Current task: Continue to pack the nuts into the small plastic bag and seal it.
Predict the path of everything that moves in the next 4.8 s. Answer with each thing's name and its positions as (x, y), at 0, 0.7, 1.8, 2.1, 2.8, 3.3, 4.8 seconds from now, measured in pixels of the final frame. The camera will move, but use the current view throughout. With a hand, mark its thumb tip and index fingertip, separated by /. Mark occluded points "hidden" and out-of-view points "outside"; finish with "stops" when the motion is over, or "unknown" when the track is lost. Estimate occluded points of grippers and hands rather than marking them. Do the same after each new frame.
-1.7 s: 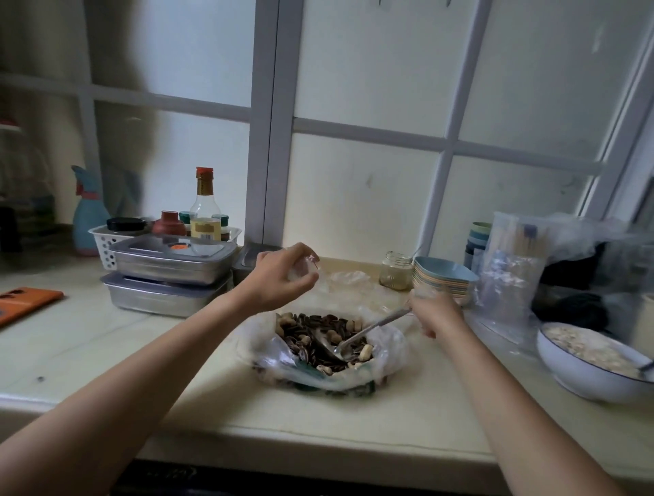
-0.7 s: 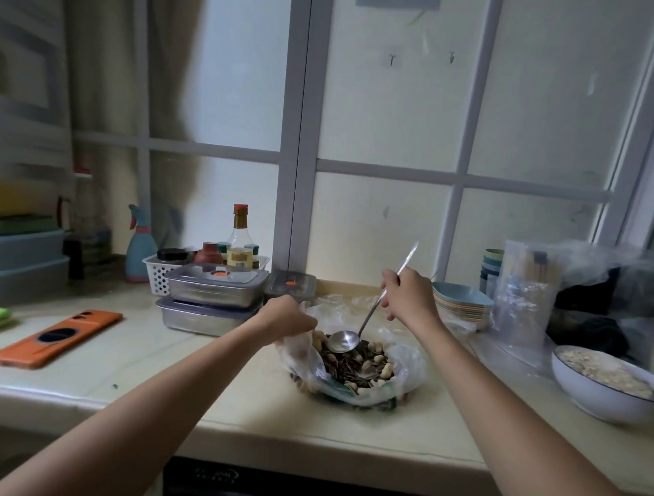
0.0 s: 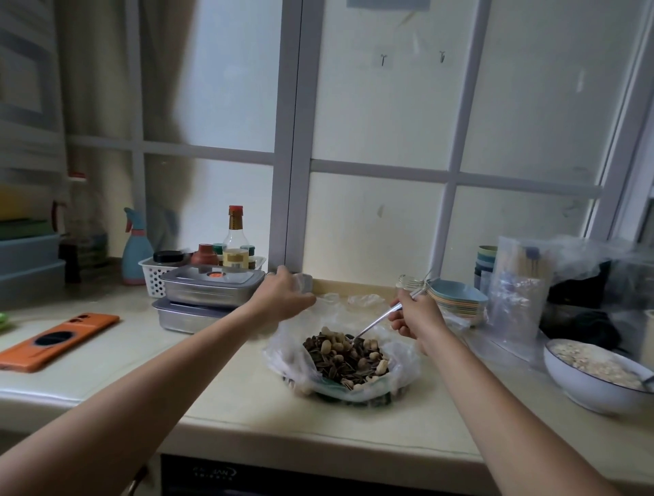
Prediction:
long metal spoon: (381, 319) (390, 316) (386, 308) (384, 309) (385, 310) (389, 317) (382, 278)
small clear zip bag: (302, 283) (327, 312) (339, 316) (342, 316) (341, 322) (330, 323) (340, 318)
left hand: (310, 298)/(292, 283) (326, 326)/(324, 312) (350, 343)/(338, 315) (357, 325)/(350, 337) (357, 333)/(336, 339) (333, 340)/(319, 330) (367, 325)/(337, 336)
right hand: (402, 293)/(393, 308) (404, 292)/(397, 305) (350, 302)/(338, 318) (347, 299)/(340, 327) (355, 292)/(336, 316) (390, 293)/(391, 309) (392, 241)/(391, 264)

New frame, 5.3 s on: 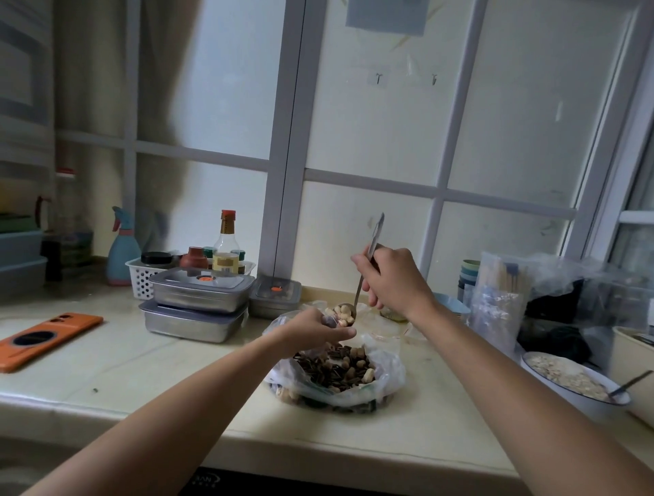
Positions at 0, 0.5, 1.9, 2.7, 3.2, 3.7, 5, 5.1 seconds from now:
long metal spoon: (363, 276) (364, 273) (367, 274) (364, 266) (365, 266) (388, 275) (391, 316) (395, 307)
small clear zip bag: (330, 326) (328, 328) (326, 335) (326, 340) (321, 338) (311, 336) (316, 329) (318, 330)
left hand: (356, 335)/(328, 342) (353, 336)/(334, 340) (354, 324)/(343, 326) (356, 325)/(346, 321) (351, 319)/(342, 315) (334, 314)/(327, 309) (322, 345)/(320, 334) (325, 347)/(322, 333)
right hand: (359, 252)/(363, 270) (359, 248)/(366, 268) (366, 248)/(369, 267) (359, 244)/(366, 259) (364, 242)/(369, 256) (393, 244)/(393, 266) (406, 287)/(399, 309) (413, 278)/(405, 298)

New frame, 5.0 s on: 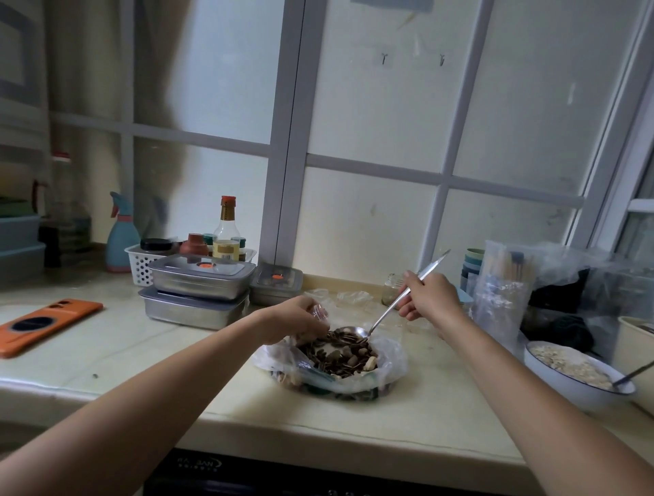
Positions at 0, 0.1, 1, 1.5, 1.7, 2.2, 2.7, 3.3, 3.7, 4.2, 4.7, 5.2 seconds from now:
long metal spoon: (394, 304) (398, 295) (359, 262) (365, 258) (364, 259) (397, 296) (372, 338) stops
small clear zip bag: (318, 317) (320, 318) (325, 332) (323, 332) (323, 333) (313, 327) (314, 325) (318, 327) (325, 327) (326, 330) (323, 329) (325, 324)
left hand: (324, 333)/(322, 322) (327, 335)/(324, 321) (346, 317)/(340, 317) (343, 309)/(342, 308) (339, 305)/(341, 309) (327, 297)/(332, 299) (326, 303)/(337, 298) (320, 309)/(338, 300) (320, 312)/(330, 304) (325, 309)/(326, 311) (323, 306)/(326, 309) (322, 299)/(320, 298)
right hand: (409, 275)/(402, 297) (417, 266)/(408, 287) (355, 246)/(360, 256) (363, 238)/(366, 247) (363, 240)/(366, 250) (414, 264)/(407, 284) (373, 316)/(382, 337) (328, 321)/(322, 317) (327, 314)/(336, 311) (335, 327)/(336, 318) (328, 321)/(334, 316) (338, 307)/(339, 309)

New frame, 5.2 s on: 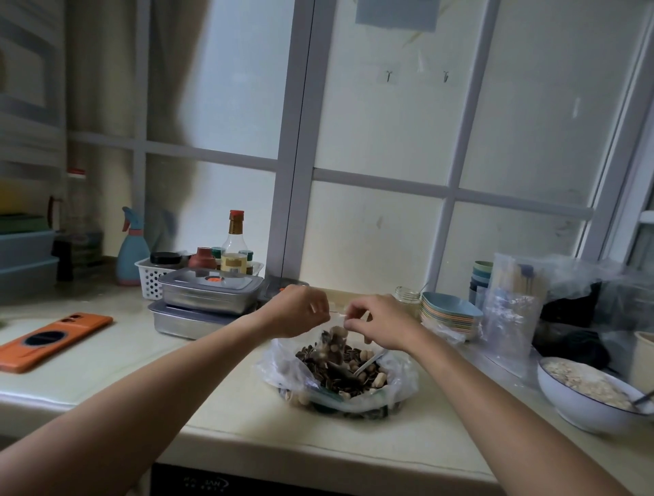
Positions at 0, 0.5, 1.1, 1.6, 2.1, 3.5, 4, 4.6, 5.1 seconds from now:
long metal spoon: (381, 354) (381, 354) (384, 352) (377, 336) (385, 323) (400, 325) (405, 324) (410, 296) (376, 278)
small clear zip bag: (333, 340) (340, 343) (319, 343) (314, 341) (310, 342) (318, 344) (320, 347) (330, 343) (332, 337)
left hand: (330, 313)/(327, 313) (324, 333)/(322, 322) (328, 322)/(327, 323) (318, 322)/(323, 319) (313, 314)/(319, 323) (333, 334)/(325, 337) (334, 342)/(325, 346) (346, 343)/(331, 339) (351, 335)/(334, 337)
right hand: (346, 322)/(347, 324) (348, 317)/(352, 325) (415, 333)/(410, 336) (388, 313)/(382, 317) (392, 304)/(389, 315) (400, 310)/(397, 322) (414, 302)/(403, 321) (423, 276)/(410, 291) (374, 262)/(367, 277)

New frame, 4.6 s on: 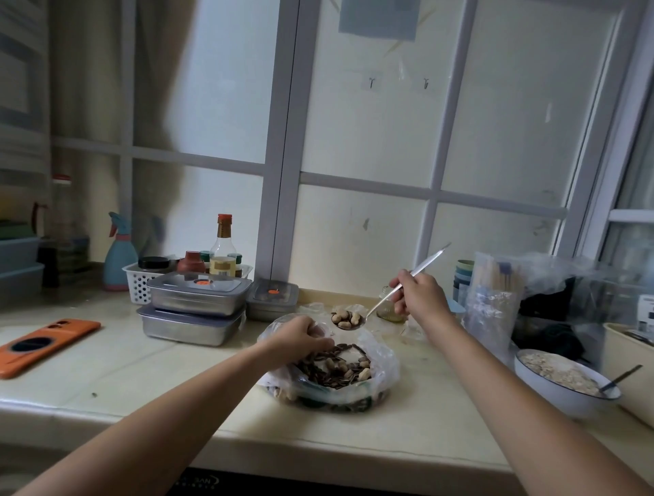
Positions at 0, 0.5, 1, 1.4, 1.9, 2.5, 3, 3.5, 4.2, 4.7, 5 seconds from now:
long metal spoon: (390, 294) (357, 276) (352, 273) (363, 278) (381, 339) (372, 353) stops
left hand: (333, 341)/(319, 338) (337, 333)/(321, 336) (338, 331)/(324, 333) (332, 327)/(325, 334) (327, 338)/(315, 337) (327, 329)/(323, 323) (322, 349)/(317, 323) (311, 348)/(314, 337) (317, 345)/(324, 335) (322, 332)/(319, 335) (327, 318)/(323, 321)
right hand: (406, 275)/(394, 289) (357, 262)/(351, 277) (350, 262)/(347, 272) (368, 260)/(362, 273) (393, 335)/(382, 344) (344, 323)/(328, 319) (312, 326)/(317, 326) (317, 326)/(325, 329) (335, 332)/(313, 337) (334, 331)/(334, 333) (330, 320)/(332, 319)

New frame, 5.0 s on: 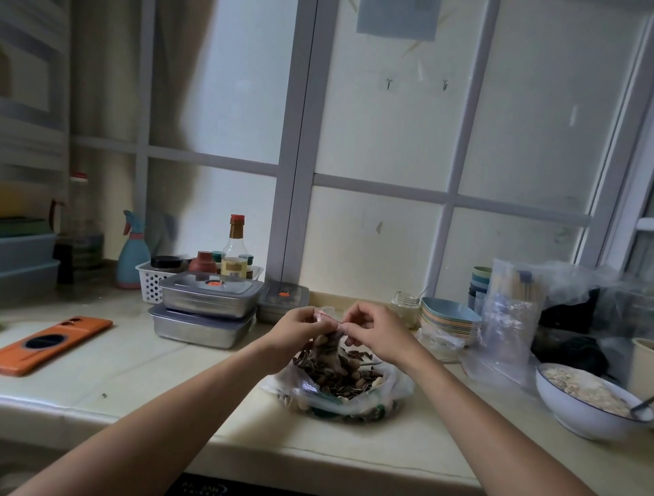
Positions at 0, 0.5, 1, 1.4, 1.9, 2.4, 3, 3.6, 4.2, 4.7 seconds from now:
small clear zip bag: (327, 343) (328, 317) (326, 316) (327, 315) (328, 315) (327, 315) (327, 316) (330, 319) stops
left hand: (340, 325)/(336, 327) (339, 303)/(343, 307) (335, 301)/(336, 308) (336, 299)/(338, 305) (334, 299)/(336, 308) (335, 300)/(336, 310) (337, 302)/(338, 310) stops
right hand: (343, 326)/(345, 326) (342, 298)/(349, 295) (343, 300)/(343, 306) (343, 298)/(344, 304) (343, 296)/(343, 303) (343, 297)/(343, 304) (340, 300)/(342, 307) (344, 299)/(345, 307) (338, 301)/(340, 306) (343, 301)/(345, 307)

